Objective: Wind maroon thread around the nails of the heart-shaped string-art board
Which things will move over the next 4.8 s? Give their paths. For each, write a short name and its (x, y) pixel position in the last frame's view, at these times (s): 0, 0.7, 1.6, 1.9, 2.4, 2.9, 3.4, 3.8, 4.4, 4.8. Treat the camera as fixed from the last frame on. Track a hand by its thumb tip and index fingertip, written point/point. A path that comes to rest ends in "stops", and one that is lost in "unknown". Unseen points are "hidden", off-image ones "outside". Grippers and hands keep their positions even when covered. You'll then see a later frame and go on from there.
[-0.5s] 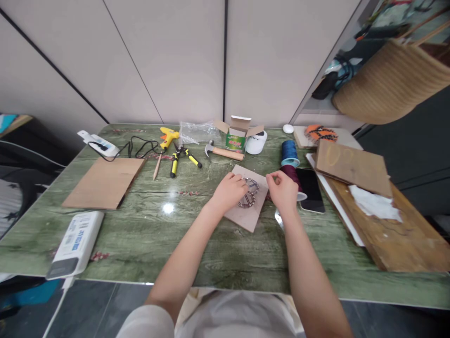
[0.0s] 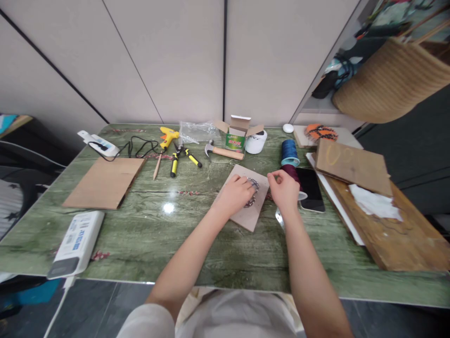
left hand: (252, 193)/(249, 194) (250, 180)/(250, 181) (252, 190)/(251, 191) (253, 183)/(252, 184) (246, 178)/(245, 179) (236, 173)/(237, 174) (236, 180)/(235, 181) (242, 188)/(242, 189) (243, 188)/(242, 191) (252, 190)/(250, 184)
right hand: (270, 174)/(270, 179) (268, 175)/(268, 179) (268, 174)/(268, 179) (267, 175)/(267, 179) (255, 179)/(255, 183) (276, 171)/(277, 169) (276, 172)/(276, 169) (273, 173)/(275, 170) (268, 177)/(268, 174) (279, 172)/(282, 169)

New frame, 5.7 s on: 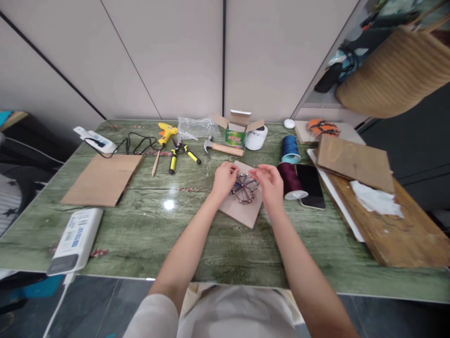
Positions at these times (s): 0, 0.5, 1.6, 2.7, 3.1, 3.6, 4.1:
left hand: (237, 170)/(238, 171) (235, 175)/(234, 176) (236, 181)/(236, 181) (251, 190)/(250, 189) (251, 191)/(248, 190) (245, 189)/(251, 189) (249, 183)/(250, 183)
right hand: (258, 173)/(259, 168) (254, 173)/(253, 170) (253, 178)/(248, 173) (266, 172)/(264, 168) (265, 174)/(263, 169) (274, 171)/(273, 166) (277, 167)/(277, 166)

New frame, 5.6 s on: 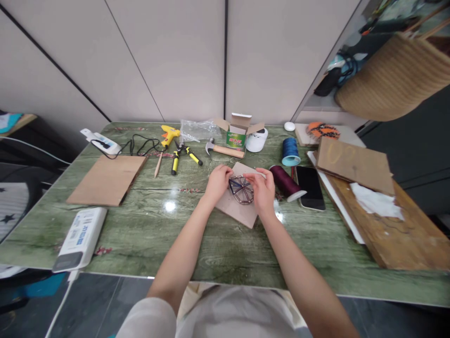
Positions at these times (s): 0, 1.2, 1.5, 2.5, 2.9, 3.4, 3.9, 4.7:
left hand: (231, 173)/(233, 174) (237, 182)/(240, 183) (249, 189)/(249, 187) (240, 174)/(240, 175) (234, 172)/(235, 172) (236, 172)/(235, 173) (233, 173)/(234, 175) (236, 181)/(237, 181)
right hand: (257, 175)/(258, 171) (255, 177)/(253, 172) (260, 175)/(259, 170) (272, 172)/(276, 167) (262, 173)/(262, 171) (260, 174)/(258, 171) (260, 175)/(259, 172) (252, 181)/(249, 177)

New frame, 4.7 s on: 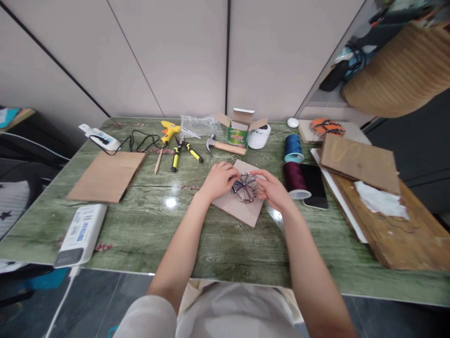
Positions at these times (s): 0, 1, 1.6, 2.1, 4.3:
left hand: (237, 179)/(239, 179) (243, 183)/(238, 180) (254, 189)/(251, 185) (251, 185)/(250, 185) (239, 178)/(238, 178)
right hand: (254, 179)/(251, 175) (257, 183)/(258, 184) (272, 171)/(270, 175) (281, 167)/(277, 169) unknown

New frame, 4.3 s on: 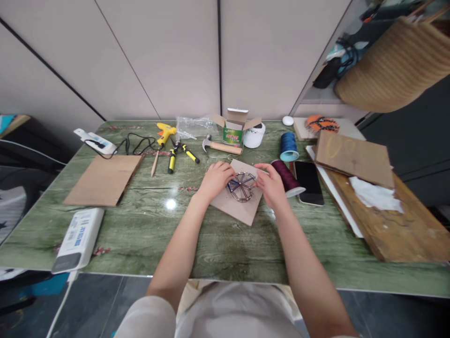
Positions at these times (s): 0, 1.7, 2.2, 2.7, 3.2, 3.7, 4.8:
left hand: (235, 177)/(234, 178) (249, 188)/(248, 187) (248, 187)/(249, 187) (247, 185)/(249, 186) (242, 173)/(243, 174) (234, 168)/(236, 170) (235, 179)/(234, 179)

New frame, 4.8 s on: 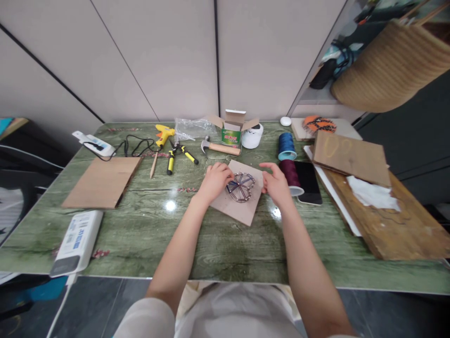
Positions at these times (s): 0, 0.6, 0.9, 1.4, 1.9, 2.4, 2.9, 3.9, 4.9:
left hand: (233, 179)/(232, 180) (232, 180)/(233, 181) (231, 183)/(234, 182) (232, 180)/(238, 179) (247, 187)/(245, 186) (241, 183)/(244, 184) (241, 183)/(240, 184) (243, 184)/(241, 180) (234, 169)/(234, 171)
right hand: (264, 172)/(260, 165) (248, 185)/(245, 186) (247, 188)/(243, 189) (249, 189)/(244, 191) (264, 171)/(258, 171) (265, 172)/(259, 171) (256, 188)/(256, 188) (253, 178)/(258, 184) (242, 179)/(242, 173)

